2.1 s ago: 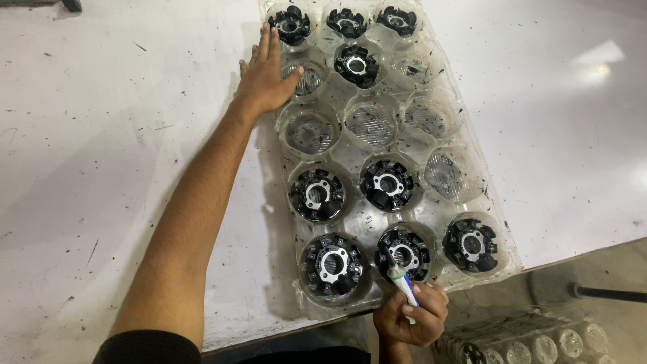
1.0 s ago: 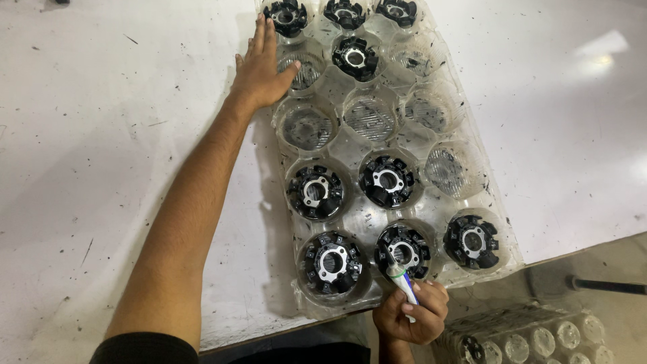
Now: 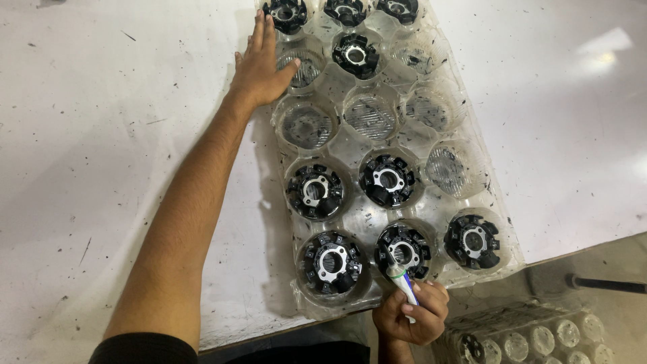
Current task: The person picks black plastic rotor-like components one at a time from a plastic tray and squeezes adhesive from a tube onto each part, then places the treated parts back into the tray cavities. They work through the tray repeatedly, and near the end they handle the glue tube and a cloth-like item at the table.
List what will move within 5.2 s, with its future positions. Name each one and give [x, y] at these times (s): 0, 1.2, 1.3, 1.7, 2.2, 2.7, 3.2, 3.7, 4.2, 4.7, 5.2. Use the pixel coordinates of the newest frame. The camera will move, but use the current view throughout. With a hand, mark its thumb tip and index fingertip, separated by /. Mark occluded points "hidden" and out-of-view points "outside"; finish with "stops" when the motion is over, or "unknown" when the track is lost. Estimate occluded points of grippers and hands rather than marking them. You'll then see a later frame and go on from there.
white and blue glue tube: [403, 284] [400, 290] [399, 289] [397, 278] [396, 271] [411, 259] [339, 176] [309, 219] [312, 230] [315, 233] [386, 226]
black rotor-like component: [286, 13] [286, 13] [286, 13] [287, 9] [297, 2] [217, 89] [225, 122] [213, 183] [220, 202] [222, 206] [218, 80]
right hand: [402, 288]/[411, 305] [398, 294]/[409, 312] [398, 293]/[409, 310] [395, 284]/[405, 302] [394, 277]/[402, 294] [417, 274]/[436, 284] [342, 190]/[361, 202] [320, 229]/[334, 250] [327, 239]/[333, 261] [333, 241]/[337, 263] [388, 235]/[401, 251]

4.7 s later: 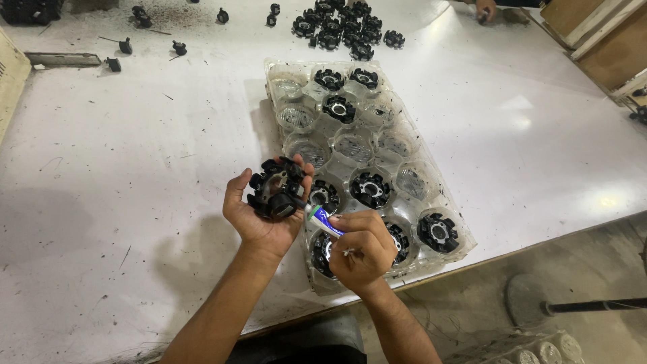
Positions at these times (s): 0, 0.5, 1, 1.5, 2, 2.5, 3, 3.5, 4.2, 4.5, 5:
white and blue glue tube: [325, 221] [372, 223] [396, 275] [389, 294] [388, 293] [388, 288] [385, 291] [385, 286] [374, 262] [327, 242] [311, 245]
black rotor-like component: [276, 188] [266, 121] [293, 74] [288, 86] stops
black rotor-like component: [329, 79] [329, 79] [329, 79] [329, 79] [329, 79] [329, 79] [333, 88] [335, 88] [279, 160] [267, 194] [264, 207]
left hand: [247, 170]/[277, 161] [239, 105]/[267, 101] [273, 57]/[269, 51] unknown
right hand: [337, 229]/[342, 239] [374, 230]/[384, 240] [391, 282]/[401, 291] [376, 304]/[396, 311] [380, 300]/[395, 309] [381, 296]/[394, 304] [379, 294]/[391, 308] [383, 292]/[394, 303] [367, 264]/[382, 277] [327, 249]/[344, 263] [322, 254]/[326, 265]

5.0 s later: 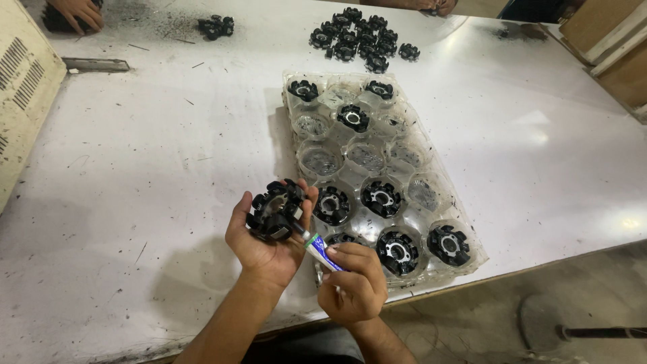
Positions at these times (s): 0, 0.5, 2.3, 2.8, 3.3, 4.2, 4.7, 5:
white and blue glue tube: [319, 251] [331, 221] [363, 357] [365, 352] [382, 316] [365, 251] [348, 214] [352, 219]
black rotor-like component: [275, 210] [291, 185] hidden hidden hidden [350, 89] stops
black rotor-like component: [379, 90] [379, 90] hidden hidden hidden [304, 182] [303, 172] [307, 177]
left hand: [248, 192]/[283, 185] [265, 169]/[298, 162] unknown
right hand: [331, 261]/[334, 271] [342, 233]/[346, 243] [374, 362]/[381, 363] [377, 354]/[385, 355] [376, 320]/[389, 325] [369, 257]/[379, 268] [355, 225]/[364, 238] [365, 228]/[370, 241]

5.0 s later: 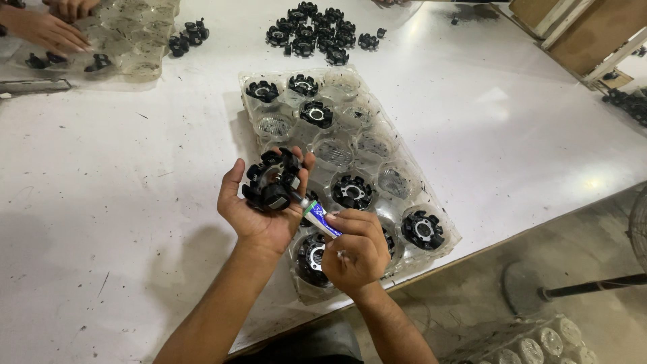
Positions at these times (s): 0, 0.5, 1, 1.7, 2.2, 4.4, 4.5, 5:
white and blue glue tube: [318, 218] [320, 215] [322, 212] [332, 247] [327, 248] [342, 337] [342, 329] [352, 315]
black rotor-like component: [272, 180] [274, 178] [267, 166] [272, 187] [274, 189] [339, 91] stops
left hand: [239, 161]/[275, 152] [243, 158]/[277, 148] [232, 146]/[264, 134] [264, 195]/[285, 162] [249, 188]/[273, 161] [322, 93]/[319, 93] [319, 93]/[319, 93] [327, 88]/[318, 75]
right hand: [333, 226]/[339, 238] [331, 219]/[339, 235] [336, 225]/[341, 232] [330, 249]/[347, 265] [326, 251]/[343, 268] [356, 335]/[356, 346] [354, 326]/[356, 338] [350, 307]/[361, 315]

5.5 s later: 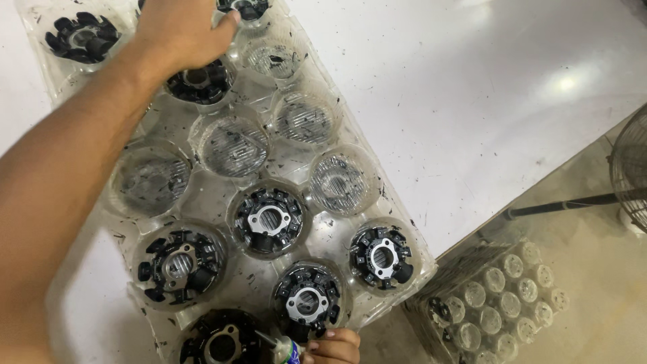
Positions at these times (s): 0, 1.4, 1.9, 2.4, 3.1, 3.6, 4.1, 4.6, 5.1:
white and blue glue tube: [289, 353] [326, 299] outside outside outside outside outside outside outside
left hand: [237, 22]/[217, 5] [90, 262]/[61, 220] [29, 247]/outside outside outside outside outside outside outside
right hand: [300, 347]/[307, 357] [322, 303]/[334, 322] outside outside outside outside outside outside outside

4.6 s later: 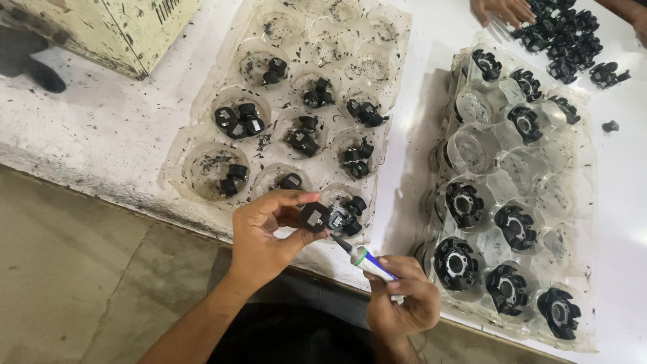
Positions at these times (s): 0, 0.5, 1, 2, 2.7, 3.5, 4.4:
white and blue glue tube: [372, 265] [367, 268] [368, 270] [385, 271] [374, 265] [478, 290] [455, 92]
small black bobbin with metal core: [314, 217] [323, 223] [328, 227] [335, 231] [338, 234] [201, 169] [176, 159]
left hand: [321, 231]/[315, 197] [323, 241]/[321, 207] [326, 247]/[329, 210] [333, 251]/[334, 219] [322, 246]/[334, 226] [200, 179]/[194, 157] [266, 238]/[262, 234]
right hand: [370, 268]/[396, 282] [367, 268]/[386, 288] [375, 274]/[387, 291] [378, 264]/[399, 291] [377, 261]/[390, 287] [483, 298]/[495, 320] [443, 89]/[446, 80]

